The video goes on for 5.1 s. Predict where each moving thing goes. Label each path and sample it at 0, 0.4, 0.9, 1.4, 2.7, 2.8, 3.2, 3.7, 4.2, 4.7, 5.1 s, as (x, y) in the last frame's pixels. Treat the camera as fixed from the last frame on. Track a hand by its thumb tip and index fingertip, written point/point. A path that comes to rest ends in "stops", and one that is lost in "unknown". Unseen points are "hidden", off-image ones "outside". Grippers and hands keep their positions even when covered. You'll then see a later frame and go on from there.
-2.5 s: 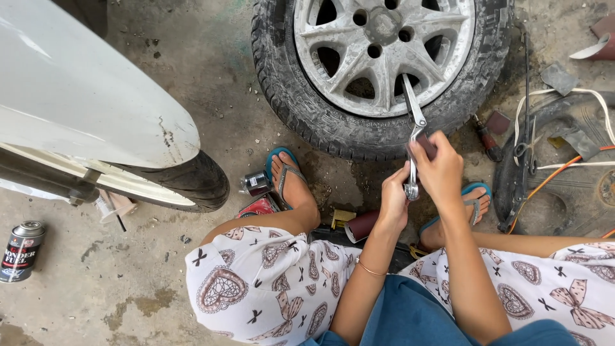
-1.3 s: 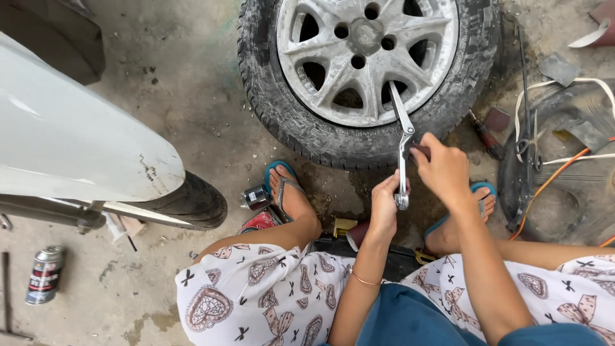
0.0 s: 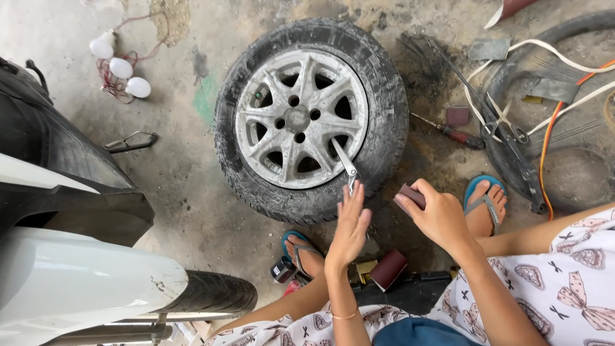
small folded maroon sandpaper: (411, 197) (398, 207) (403, 202) (418, 187) (354, 191) (348, 181) (352, 188) (356, 208) (354, 202) (352, 189) (357, 191)
left hand: (367, 209)/(362, 184) (354, 193)/(346, 178) (333, 171)/(296, 168) (381, 191)/(336, 172) (353, 216)/(365, 218) (353, 210)/(369, 211) stops
right hand: (402, 200)/(412, 200) (389, 207)/(397, 207) (396, 201)/(404, 202) (409, 182)/(418, 188) (335, 195)/(354, 195) (335, 184)/(351, 182) (339, 191)/(356, 190) (340, 211)/(360, 211) (337, 206)/(359, 206) (339, 194)/(356, 193) (344, 195)/(363, 195)

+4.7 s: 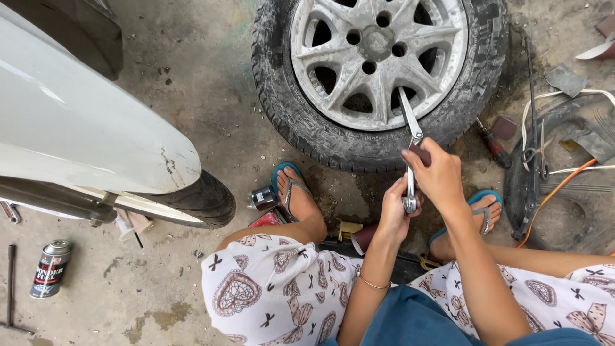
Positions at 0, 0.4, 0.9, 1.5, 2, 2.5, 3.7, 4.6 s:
small folded maroon sandpaper: (420, 155) (421, 159) (425, 187) (422, 160) (423, 186) (424, 175) (429, 176) (471, 196)
left hand: (407, 173)/(416, 185) (408, 173)/(417, 185) (406, 174)/(413, 187) (409, 174)/(415, 187) (408, 176)/(413, 188) (409, 176)/(413, 188) (410, 174)/(417, 187) (471, 227)/(442, 212)
right hand: (402, 154)/(421, 161) (404, 157)/(424, 166) (408, 182)/(427, 194) (406, 158)/(425, 168) (404, 184)/(423, 195) (405, 173)/(425, 180) (413, 170)/(432, 183) (460, 187)/(466, 196)

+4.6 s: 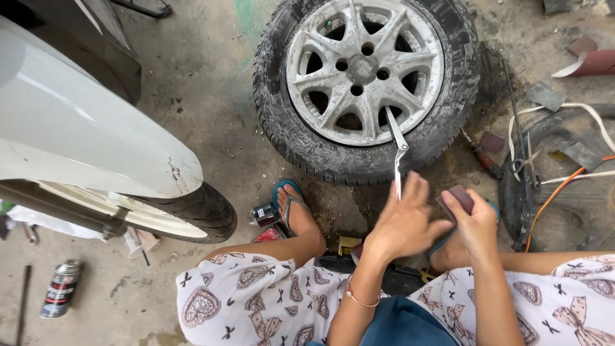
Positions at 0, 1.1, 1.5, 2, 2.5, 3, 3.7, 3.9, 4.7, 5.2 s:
small folded maroon sandpaper: (456, 201) (506, 192) (432, 182) (406, 186) (408, 170) (406, 159) (407, 168) (409, 186) (406, 183) (404, 162)
left hand: (451, 224)/(427, 215) (455, 187)/(418, 150) (419, 212)/(380, 180) (408, 214)/(390, 205) (404, 214)/(389, 203) (402, 214)/(388, 204) stops
right hand: (446, 193)/(453, 202) (517, 185)/(501, 187) (428, 173)/(429, 187) (392, 183)/(407, 190) (390, 170)/(408, 176) (391, 161)/(408, 168) (388, 168)/(408, 174) (390, 179)/(411, 187) (391, 180)/(409, 187) (390, 159)/(408, 168)

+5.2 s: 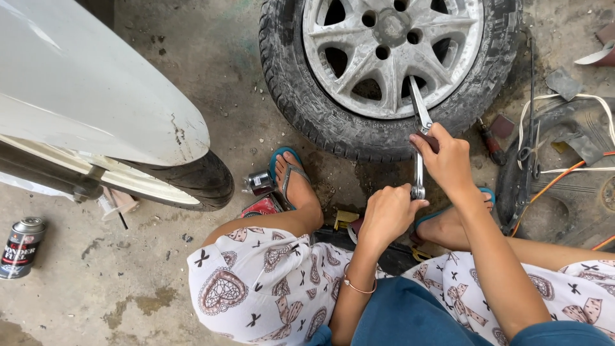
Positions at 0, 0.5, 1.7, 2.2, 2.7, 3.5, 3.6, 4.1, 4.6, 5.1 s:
small folded maroon sandpaper: (427, 142) (500, 184) (520, 190) (503, 184) (490, 180) (431, 142) (433, 156) (445, 135) (487, 180) (494, 183)
left hand: (425, 204)/(407, 190) (447, 197)/(408, 151) (459, 194)/(440, 139) (474, 202)/(426, 164) (477, 210)/(463, 176) (431, 200)/(415, 184) (429, 200)/(415, 184) (438, 195)/(413, 173) (494, 206)/(491, 184) (478, 194)/(484, 184)
right hand: (412, 138)/(430, 149) (501, 171)/(497, 184) (527, 178)/(518, 186) (508, 173)/(501, 182) (498, 166)/(484, 177) (413, 140)/(430, 148) (413, 155)/(431, 162) (455, 122)/(447, 134) (504, 175)/(487, 156) (501, 208)/(523, 172)

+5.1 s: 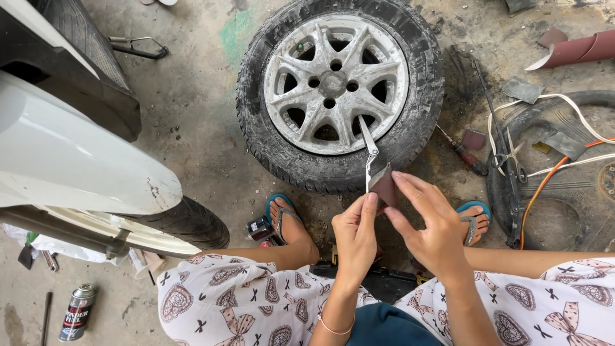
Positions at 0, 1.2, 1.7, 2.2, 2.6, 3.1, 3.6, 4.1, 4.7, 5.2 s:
small folded maroon sandpaper: (382, 186) (392, 199) (395, 199) (396, 204) (398, 205) (400, 206) (398, 210) (398, 211) (387, 199) (375, 198)
left hand: (376, 198)/(385, 189) (378, 212)/(380, 205) (379, 206)/(373, 189) (383, 206)/(378, 192) (383, 210)/(378, 199) (390, 211)/(383, 206) (385, 209)/(380, 204) (385, 208)/(382, 196) (373, 203)/(371, 200) (365, 201)/(356, 197)
right hand: (387, 205)/(392, 173) (420, 210)/(417, 184) (416, 207)/(418, 194) (413, 215)/(420, 209) (413, 217)/(422, 207) (417, 213)/(413, 194) (414, 214)/(408, 197) (412, 209)/(413, 209) (396, 203)/(399, 202) (398, 201)/(395, 192)

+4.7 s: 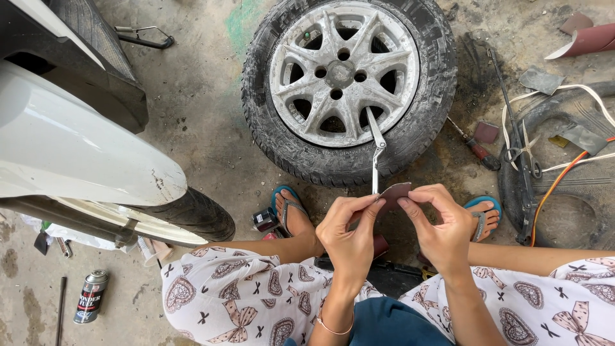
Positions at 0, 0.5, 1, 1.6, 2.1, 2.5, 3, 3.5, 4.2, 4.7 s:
small folded maroon sandpaper: (394, 195) (382, 194) (402, 181) (383, 172) (376, 162) (381, 168) (381, 176) (380, 173) (383, 180) (388, 186)
left hand: (380, 200)/(377, 197) (371, 197)/(362, 192) (379, 194)/(369, 183) (360, 189)/(389, 212) (374, 190)/(388, 212) stops
right hand: (403, 200)/(407, 198) (405, 197)/(402, 188) (410, 178)/(404, 178) (365, 171)/(377, 171) (361, 158)/(373, 159) (368, 167)/(378, 166) (364, 177)/(373, 177) (361, 173)/(370, 170) (365, 174)/(375, 175) (369, 186)/(379, 183)

